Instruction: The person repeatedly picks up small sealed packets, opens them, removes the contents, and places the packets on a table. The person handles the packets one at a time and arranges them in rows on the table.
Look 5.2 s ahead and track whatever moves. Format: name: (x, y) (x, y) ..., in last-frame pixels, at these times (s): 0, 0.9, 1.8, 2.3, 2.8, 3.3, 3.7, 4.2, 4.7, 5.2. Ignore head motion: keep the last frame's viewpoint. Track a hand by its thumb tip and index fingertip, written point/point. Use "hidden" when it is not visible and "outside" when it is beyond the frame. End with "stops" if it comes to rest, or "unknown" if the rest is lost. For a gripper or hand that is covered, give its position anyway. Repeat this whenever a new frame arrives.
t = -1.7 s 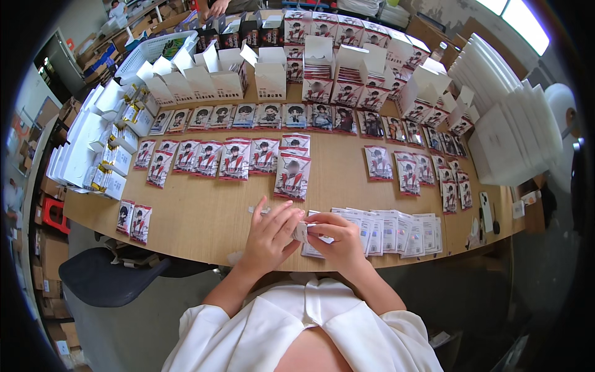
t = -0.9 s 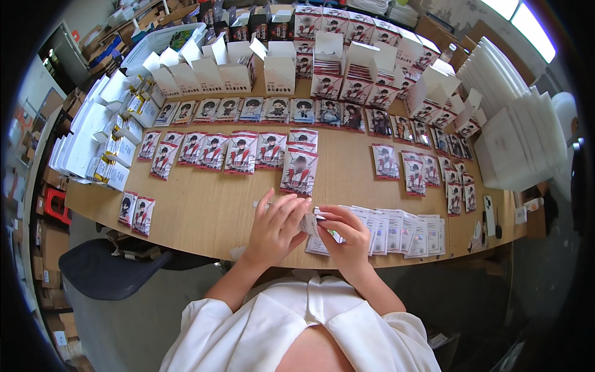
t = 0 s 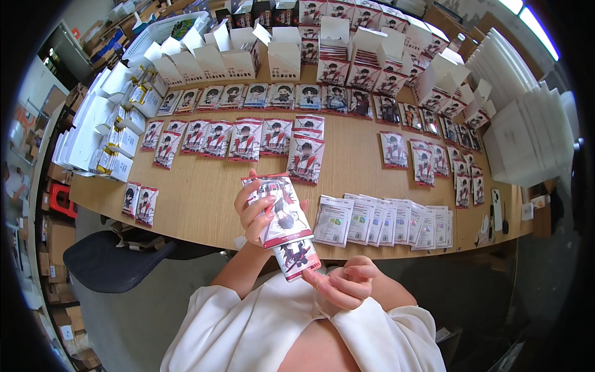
red and white card packet: (277, 210) (286, 197) (272, 186) (267, 184) (258, 184) (250, 185) (236, 189) (203, 212) (216, 228) (224, 236)
left hand: (311, 205)/(272, 214) (272, 198)/(282, 178) (265, 199)/(266, 171) (267, 196)/(267, 170) (263, 192)/(258, 168) (252, 193)/(248, 171) (236, 196)/(227, 173) (220, 213)/(207, 194) (229, 230)/(222, 213) (254, 256)/(245, 205)
right hand: (309, 266)/(311, 280) (315, 247)/(313, 251) (311, 229)/(311, 228) (320, 220)/(315, 218) (323, 216)/(317, 217) (315, 224)/(315, 226) (299, 225)/(297, 222) (267, 238)/(256, 230) (260, 229)/(257, 206) (265, 207)/(254, 204)

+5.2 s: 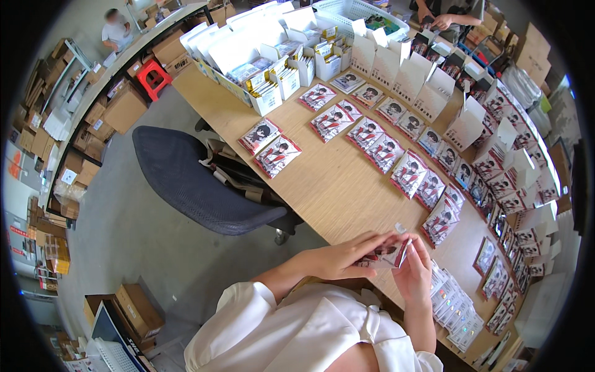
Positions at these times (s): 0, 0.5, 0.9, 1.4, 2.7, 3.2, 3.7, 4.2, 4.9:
red and white card packet: (386, 254) (286, 154) (285, 156) (289, 159) stops
red and white card packet: (421, 283) (421, 283) (421, 283) (428, 282) (435, 277) (435, 277) (422, 247) (430, 248) (459, 268)
left hand: (375, 278)/(392, 231) (300, 166)/(292, 144) (300, 170)/(289, 146) (413, 276)/(424, 255) (417, 286)/(435, 256) (419, 281)/(437, 251) (406, 222)/(422, 220) (401, 220)/(427, 219) (436, 256)/(441, 252)
right hand: (413, 247)/(404, 238) (427, 265)/(422, 261) (441, 274)/(439, 271) (414, 297)/(443, 274) (439, 283)/(441, 280) (427, 287)/(432, 282) (420, 300)/(424, 298) (415, 304)/(415, 304) (429, 307)/(432, 313)

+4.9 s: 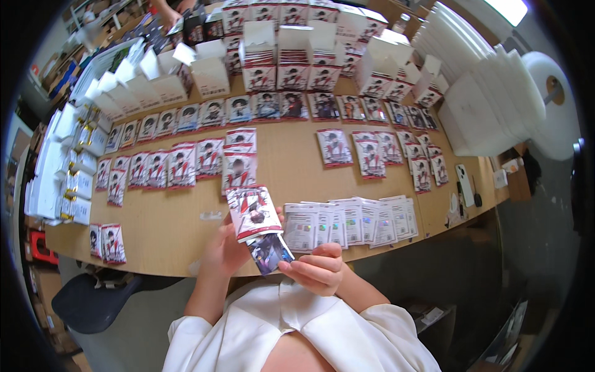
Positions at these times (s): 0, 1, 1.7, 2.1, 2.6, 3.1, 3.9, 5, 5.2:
red and white card packet: (254, 213) (367, 182) (391, 205) (393, 223) (438, 177) (446, 181) (441, 181) stops
red and white card packet: (299, 228) (299, 228) (299, 228) (299, 228) (299, 228) (299, 228) (274, 224) (248, 236) (244, 237)
left hand: (231, 219)/(260, 199) (357, 191)/(358, 166) (386, 200)/(383, 195) (370, 188)/(386, 221) (296, 160)/(320, 170) (294, 244)/(293, 193) (271, 255)/(259, 208) (256, 249)/(239, 216) (253, 248)/(235, 218)
right hand: (286, 259)/(286, 268) (365, 244)/(380, 249) (387, 245)/(411, 216) (391, 240)/(406, 202) (432, 183)/(446, 170) (439, 188)/(451, 179) (282, 227)/(285, 221) (257, 227)/(258, 225) (259, 238)/(251, 234)

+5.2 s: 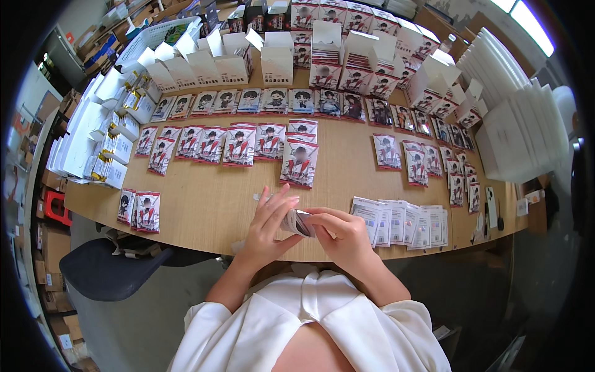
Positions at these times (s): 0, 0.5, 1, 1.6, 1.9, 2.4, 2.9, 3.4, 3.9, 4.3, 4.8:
red and white card packet: (297, 222) (297, 219) (289, 210) (275, 200) (273, 199) (276, 209) (274, 205) (276, 213) (275, 233) (183, 152) (186, 153)
left hand: (305, 233)/(296, 201) (302, 227)/(295, 201) (274, 200)/(279, 179) (239, 194)/(264, 165) (238, 195)/(263, 166) (243, 199)/(271, 180) (242, 196)/(269, 178) (247, 205)/(273, 186) (246, 243)/(278, 209) (198, 170)/(185, 151) (197, 160)/(184, 146)
right hand: (316, 224)/(311, 218) (312, 226)/(310, 220) (309, 226)/(313, 222) (315, 258)/(304, 260) (312, 257)/(302, 259) (297, 260)/(299, 258) (293, 258)/(294, 244) (284, 246)/(292, 214) (298, 228)/(289, 217) (313, 210)/(310, 197) (341, 214)/(339, 202)

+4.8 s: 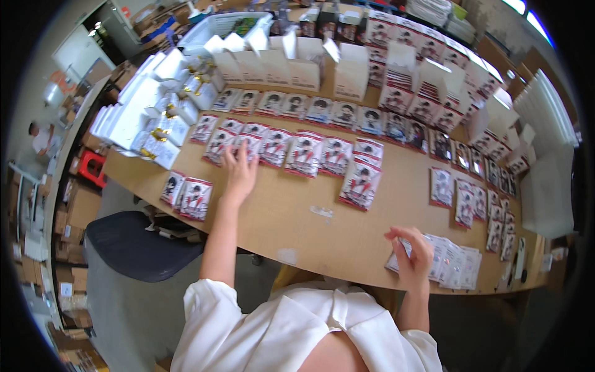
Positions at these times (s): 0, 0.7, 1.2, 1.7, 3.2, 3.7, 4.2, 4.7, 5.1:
red and white card packet: (398, 257) (390, 248) (376, 236) (375, 236) (356, 219) (380, 268) (476, 215) (465, 218) (467, 221)
red and white card packet: hidden (433, 258) (433, 258) (433, 258) (433, 258) (433, 258) (433, 258) (428, 255) (419, 228)
left hand: (256, 159)/(244, 142) (384, 268)/(386, 217) (370, 247)/(376, 215) (366, 243)/(374, 215) (328, 199)/(351, 182) (374, 225)/(391, 242) (406, 272)/(419, 231) (400, 265)/(411, 246) (390, 230)/(387, 202)
right hand: (391, 242)/(393, 230) (392, 238)/(402, 234) (386, 232)/(387, 233) (383, 241)/(382, 236) (361, 273)/(366, 280) (376, 292)/(385, 253) (463, 209)/(483, 213) (459, 206)/(476, 208) (413, 236)/(412, 230)

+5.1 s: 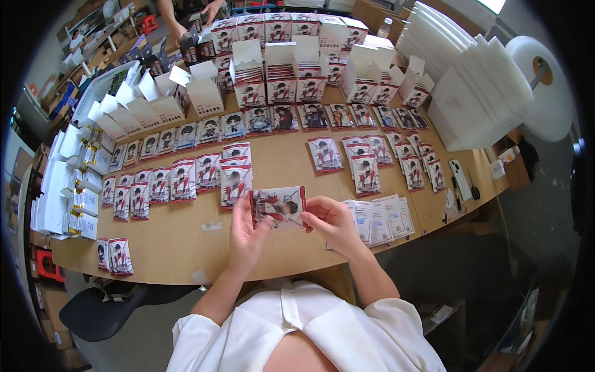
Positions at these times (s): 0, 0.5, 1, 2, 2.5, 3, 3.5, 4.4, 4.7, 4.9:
red and white card packet: (278, 207) (269, 235) (267, 225) (270, 227) (264, 223) (260, 239) (227, 215) (218, 208) (225, 210) (226, 213)
left hand: (274, 219)/(261, 194) (268, 236)/(266, 215) (279, 237)/(259, 204) (272, 234)/(263, 208) (272, 237)/(270, 208) (253, 231)/(259, 215) (189, 214)/(224, 183) (161, 209)/(193, 174) (196, 198)/(204, 183) (217, 218)/(207, 192)
right hand: (304, 214)/(302, 209) (289, 226)/(291, 221) (288, 218)/(285, 220) (287, 233)/(285, 227) (303, 219)/(304, 218) (306, 210)/(298, 206) (278, 231)/(279, 215) (276, 243)/(277, 224) (279, 236)/(277, 218) (284, 229)/(276, 212)

